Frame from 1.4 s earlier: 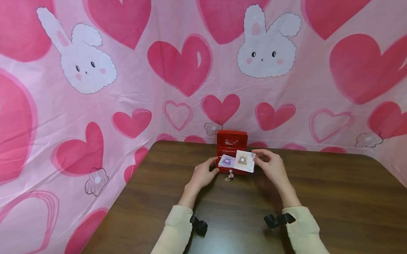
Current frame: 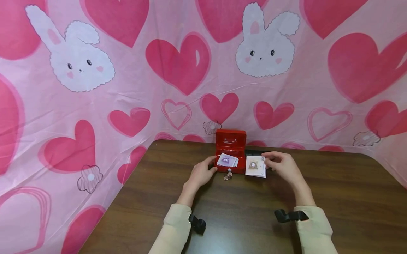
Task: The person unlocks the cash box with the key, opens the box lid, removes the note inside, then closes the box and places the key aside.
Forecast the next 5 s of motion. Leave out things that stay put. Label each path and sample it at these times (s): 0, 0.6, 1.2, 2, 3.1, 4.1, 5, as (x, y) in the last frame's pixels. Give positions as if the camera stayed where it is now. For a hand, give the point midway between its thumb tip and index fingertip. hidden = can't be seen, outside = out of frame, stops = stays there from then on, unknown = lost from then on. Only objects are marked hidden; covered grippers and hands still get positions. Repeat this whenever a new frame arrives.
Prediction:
folded brown banknote: (256, 166) (258, 171) (256, 176) (251, 181) stops
right hand: (265, 159) (267, 163) (265, 168) (265, 167) (258, 165) (251, 165) (241, 162)

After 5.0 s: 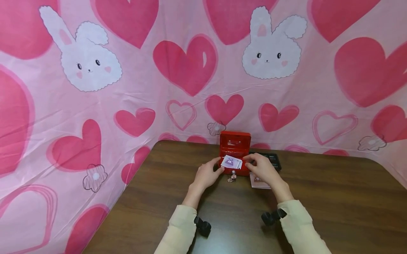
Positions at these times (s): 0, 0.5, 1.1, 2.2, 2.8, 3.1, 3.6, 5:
folded purple banknote: (231, 162) (231, 162) (231, 162) (229, 161) (232, 159) (235, 156) (244, 154) (260, 162)
right hand: (246, 162) (240, 161) (238, 161) (236, 159) (239, 156) (244, 153) (253, 152) (270, 156)

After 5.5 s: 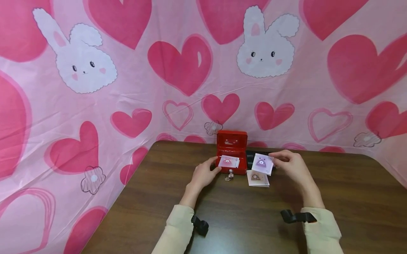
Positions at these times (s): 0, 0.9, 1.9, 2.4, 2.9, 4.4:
folded purple banknote: (263, 164) (275, 175) (281, 180) stops
right hand: (273, 158) (283, 168) (286, 165) (277, 162) (269, 162) (245, 158)

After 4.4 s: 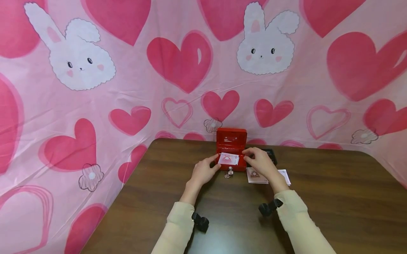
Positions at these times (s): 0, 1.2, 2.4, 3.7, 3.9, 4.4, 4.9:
folded pink banknote: (228, 159) (228, 159) (226, 159) (234, 150) (235, 151) (240, 155) (246, 161)
right hand: (245, 156) (236, 157) (232, 157) (244, 145) (246, 146) (251, 150) (257, 154)

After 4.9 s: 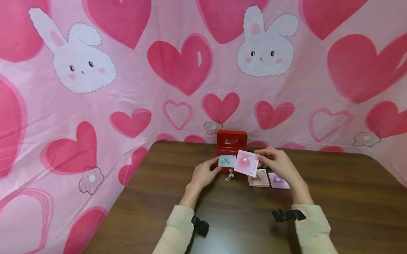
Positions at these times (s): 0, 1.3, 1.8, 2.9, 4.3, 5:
folded pink banknote: (247, 163) (258, 192) (263, 198) (264, 192) stops
right hand: (257, 156) (266, 181) (268, 187) (255, 166) (242, 159) (237, 159)

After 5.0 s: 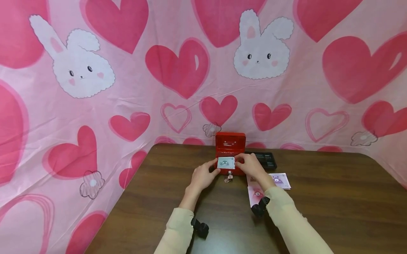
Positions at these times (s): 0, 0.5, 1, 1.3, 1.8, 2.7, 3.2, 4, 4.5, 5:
folded green banknote: (226, 163) (226, 162) (225, 162) (226, 158) (235, 155) (258, 161) (265, 167) (278, 184) (284, 195) (285, 197)
right hand: (235, 161) (232, 163) (230, 163) (232, 157) (242, 154) (266, 158) (272, 163) (286, 179) (291, 190) (294, 187)

